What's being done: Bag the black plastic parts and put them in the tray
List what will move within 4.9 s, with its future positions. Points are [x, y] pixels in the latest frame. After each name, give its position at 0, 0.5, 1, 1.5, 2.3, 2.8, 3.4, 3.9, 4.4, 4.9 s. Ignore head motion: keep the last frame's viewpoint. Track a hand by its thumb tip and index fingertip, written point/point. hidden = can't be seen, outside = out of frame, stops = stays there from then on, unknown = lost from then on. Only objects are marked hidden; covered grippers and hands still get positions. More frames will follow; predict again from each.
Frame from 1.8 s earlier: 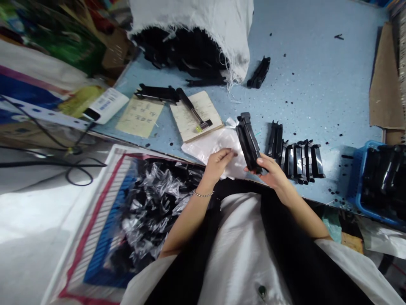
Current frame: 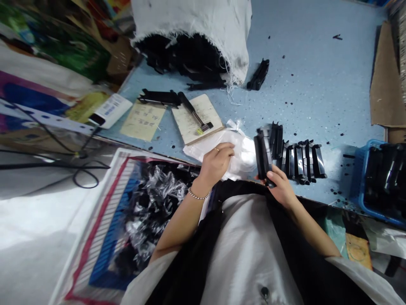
black plastic parts set: [264, 156] [263, 171] [179, 205] hidden hidden hidden hidden hidden hidden hidden
black plastic parts set: [277, 141] [277, 141] [277, 141] [270, 140] [265, 147] [260, 151] [252, 171] [239, 159] [235, 157] [225, 155]
clear plastic bag: [240, 155] [247, 157] [180, 205] [146, 197] hidden hidden hidden hidden hidden hidden
clear plastic bag: hidden hidden hidden hidden [243, 155] [236, 157] [237, 153] [240, 153] [236, 151] [229, 152]
left hand: [229, 154]/[235, 154] [240, 168]/[257, 152] [175, 192]/[180, 190] [162, 180]/[163, 182] [238, 155]/[240, 157] [228, 153]/[230, 151] [231, 157]/[240, 145] [246, 181]/[248, 158] [232, 177]/[243, 170] [228, 173]/[229, 156]
right hand: [269, 174]/[263, 171] [267, 169]/[254, 178] [267, 155]/[270, 150] [273, 149]/[281, 144] [269, 159]/[268, 158] [263, 162]/[261, 160] [266, 177]/[262, 179] [243, 169]/[238, 166] [244, 168]/[245, 168] [241, 164]/[235, 153]

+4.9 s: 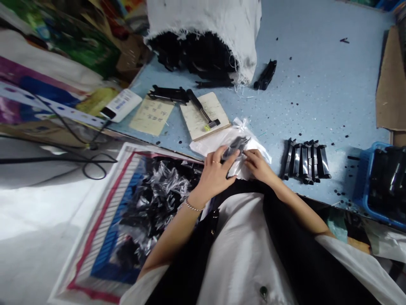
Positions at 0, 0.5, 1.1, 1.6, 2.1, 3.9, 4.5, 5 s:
black plastic parts set: [233, 150] [202, 162] [168, 174] hidden hidden hidden hidden hidden
black plastic parts set: [291, 159] [291, 159] [291, 159] [289, 156] [276, 154] hidden hidden hidden
black plastic parts set: [307, 162] [307, 162] [307, 162] [307, 162] [307, 162] [297, 164] [285, 154] [271, 145]
clear plastic bag: [235, 149] [203, 161] [167, 174] hidden hidden hidden hidden hidden
right hand: [246, 162]/[240, 151] [247, 163]/[242, 157] [252, 158]/[245, 153] [288, 166]/[294, 158] [274, 165]/[272, 164] [306, 158]/[296, 148] [286, 162]/[279, 160] [271, 158]/[265, 159]

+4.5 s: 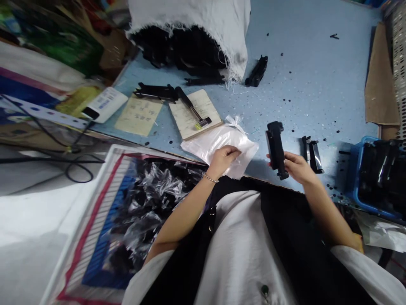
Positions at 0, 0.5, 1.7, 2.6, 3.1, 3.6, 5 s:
black plastic parts set: [277, 150] [263, 142] [170, 173] hidden hidden hidden hidden
black plastic parts set: [312, 155] [312, 155] [312, 155] [312, 155] [312, 155] [312, 155] [293, 166]
clear plastic bag: [238, 154] [239, 157] [173, 169] hidden hidden hidden hidden
clear plastic bag: hidden hidden hidden [253, 154] [244, 156] [246, 158] [257, 155]
left hand: [240, 153]/[238, 155] [224, 155]/[232, 153] [177, 178]/[176, 169] [259, 164]/[257, 159] [257, 160]/[254, 160] [254, 153]/[244, 150] [260, 159]/[266, 142]
right hand: [279, 159]/[272, 157] [264, 155]/[258, 157] [247, 156]/[245, 146] [270, 155]/[269, 146] [257, 160]/[258, 163] [262, 152]/[265, 156] [286, 176]/[281, 178]

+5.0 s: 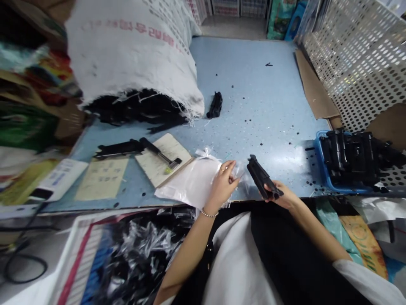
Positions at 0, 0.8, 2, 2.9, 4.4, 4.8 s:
white woven sack of parts: [136, 55] [136, 55] [136, 55] [121, 31] [206, 47] [212, 66]
black plastic parts set: [263, 178] [248, 167] [127, 236] hidden hidden hidden
clear plastic bag: [233, 176] [247, 164] [129, 235] hidden hidden hidden
left hand: [237, 178]/[238, 162] [257, 198]/[248, 173] [130, 233]/[127, 227] [110, 100]/[82, 82] [212, 91]/[212, 97] [145, 126]/[146, 114]
right hand: [261, 188]/[260, 191] [256, 174]/[257, 174] [233, 185]/[232, 182] [186, 106]/[182, 78] [273, 80]/[273, 89] [271, 129]/[271, 119]

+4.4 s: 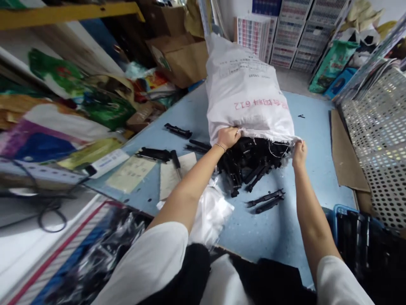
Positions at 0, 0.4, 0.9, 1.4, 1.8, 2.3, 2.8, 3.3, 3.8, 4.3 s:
white woven sack of parts: [249, 103] [247, 119] stops
black plastic part: [154, 154] [154, 154] [188, 162] [254, 248] [253, 252] [246, 240] [254, 242] stops
black plastic part: [266, 201] [266, 201] [266, 201] [266, 201] [266, 201] [266, 201] [254, 207] [245, 212] [246, 226] [252, 230]
left hand: [242, 132]/[240, 136] [179, 146]/[185, 137] [196, 173]/[182, 160] [254, 240]/[260, 241] [260, 243]/[258, 240] [255, 228]/[252, 218] [262, 214]/[259, 195] [249, 199]/[255, 207] [245, 214]/[247, 204] [257, 202]/[253, 184]
right hand: [300, 138]/[297, 144] [284, 184]/[287, 173] [255, 201]/[260, 184] [279, 230]/[273, 215] [272, 229]/[267, 229] [264, 220]/[261, 222] [262, 216]/[265, 201] [251, 218]/[255, 215] [254, 181]/[258, 186] [258, 187]/[261, 191]

